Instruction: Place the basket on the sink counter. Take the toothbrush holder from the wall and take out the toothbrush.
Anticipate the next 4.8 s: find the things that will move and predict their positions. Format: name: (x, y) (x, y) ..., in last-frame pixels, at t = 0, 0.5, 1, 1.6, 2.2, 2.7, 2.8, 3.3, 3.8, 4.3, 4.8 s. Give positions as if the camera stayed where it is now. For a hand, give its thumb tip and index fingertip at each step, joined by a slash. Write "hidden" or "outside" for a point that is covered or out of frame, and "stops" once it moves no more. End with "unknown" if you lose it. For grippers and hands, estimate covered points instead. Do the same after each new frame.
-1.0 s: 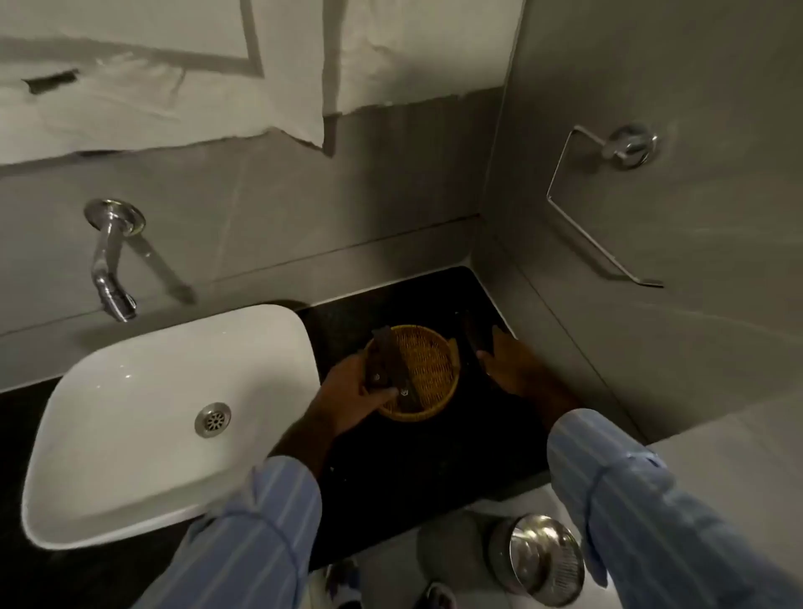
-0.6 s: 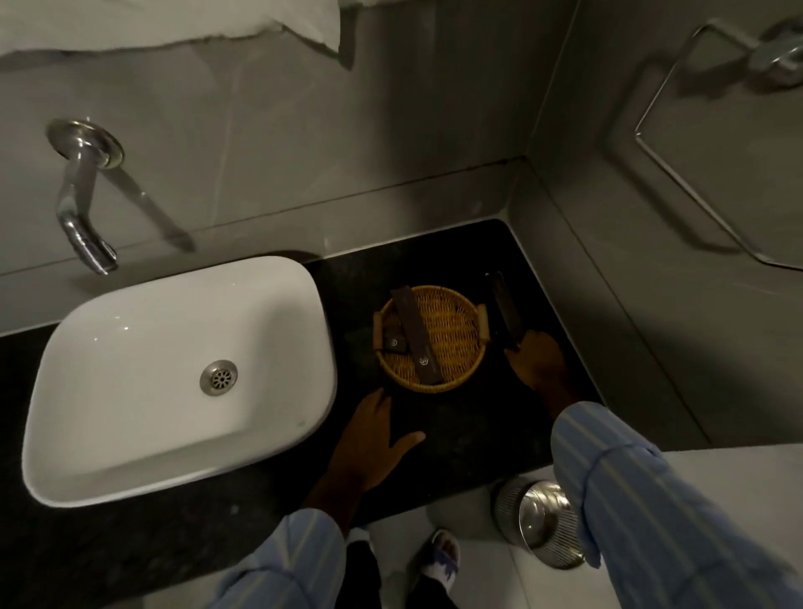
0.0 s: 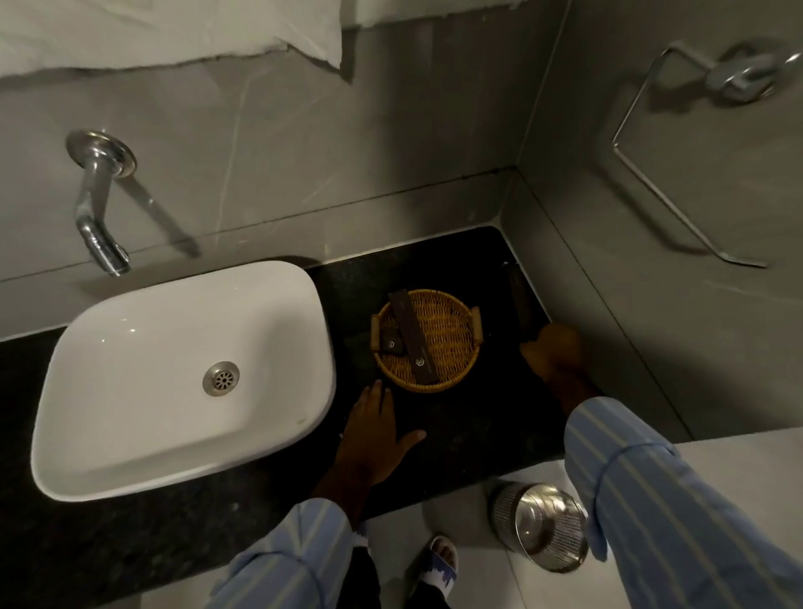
long brown toothbrush box: (521, 303) (514, 243) (556, 131) (597, 29) (611, 5) outside outside outside outside outside (616, 186)
white toothbrush: hidden hidden hidden hidden hidden hidden hidden hidden (491, 62) (481, 33) (500, 207)
small toothpaste tube: hidden hidden hidden hidden hidden hidden hidden (475, 38) (516, 12) (468, 61) (500, 228)
left hand: (423, 427)/(386, 384) (457, 283)/(414, 229) (511, 32)/(506, 46) outside outside (428, 8)/outside outside (470, 20)/(479, 23) (506, 32)/(496, 23) (450, 84)/(452, 83) (487, 236)/(494, 240)
right hand: (528, 348)/(536, 355) (538, 302)/(546, 295) (604, 218)/(605, 179) (648, 131)/(653, 83) outside/(549, 10) outside outside outside outside outside (616, 202)/(609, 213)

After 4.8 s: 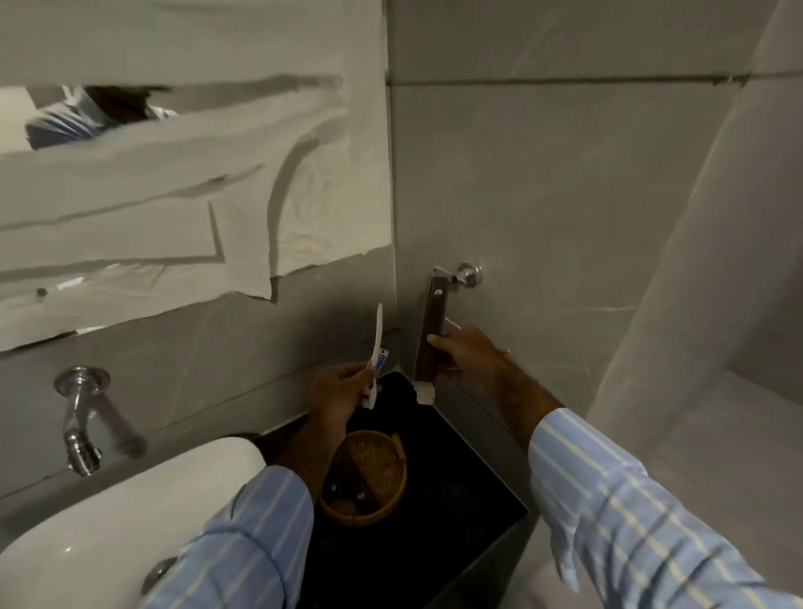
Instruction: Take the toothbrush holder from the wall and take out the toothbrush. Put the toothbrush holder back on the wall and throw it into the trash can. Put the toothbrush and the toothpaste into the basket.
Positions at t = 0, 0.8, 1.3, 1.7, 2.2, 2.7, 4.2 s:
long brown toothbrush box: (432, 331) (526, 558) outside outside outside outside hidden
white toothbrush: (375, 354) (483, 537) (527, 583) (523, 574) (497, 557) (466, 533) (377, 430)
small toothpaste tube: (379, 365) (484, 549) (524, 593) (520, 584) (500, 552) (448, 505) (357, 441)
left hand: (373, 371)/(377, 373) (476, 555)/(477, 555) (516, 598)/(517, 598) (513, 591)/(516, 588) (498, 561)/(497, 557) (443, 505)/(449, 501) (360, 439)/(355, 430)
right hand: (429, 339)/(429, 345) (529, 563)/(531, 576) outside outside (511, 530)/(514, 526) (477, 531)/(469, 526) (371, 425)/(379, 428)

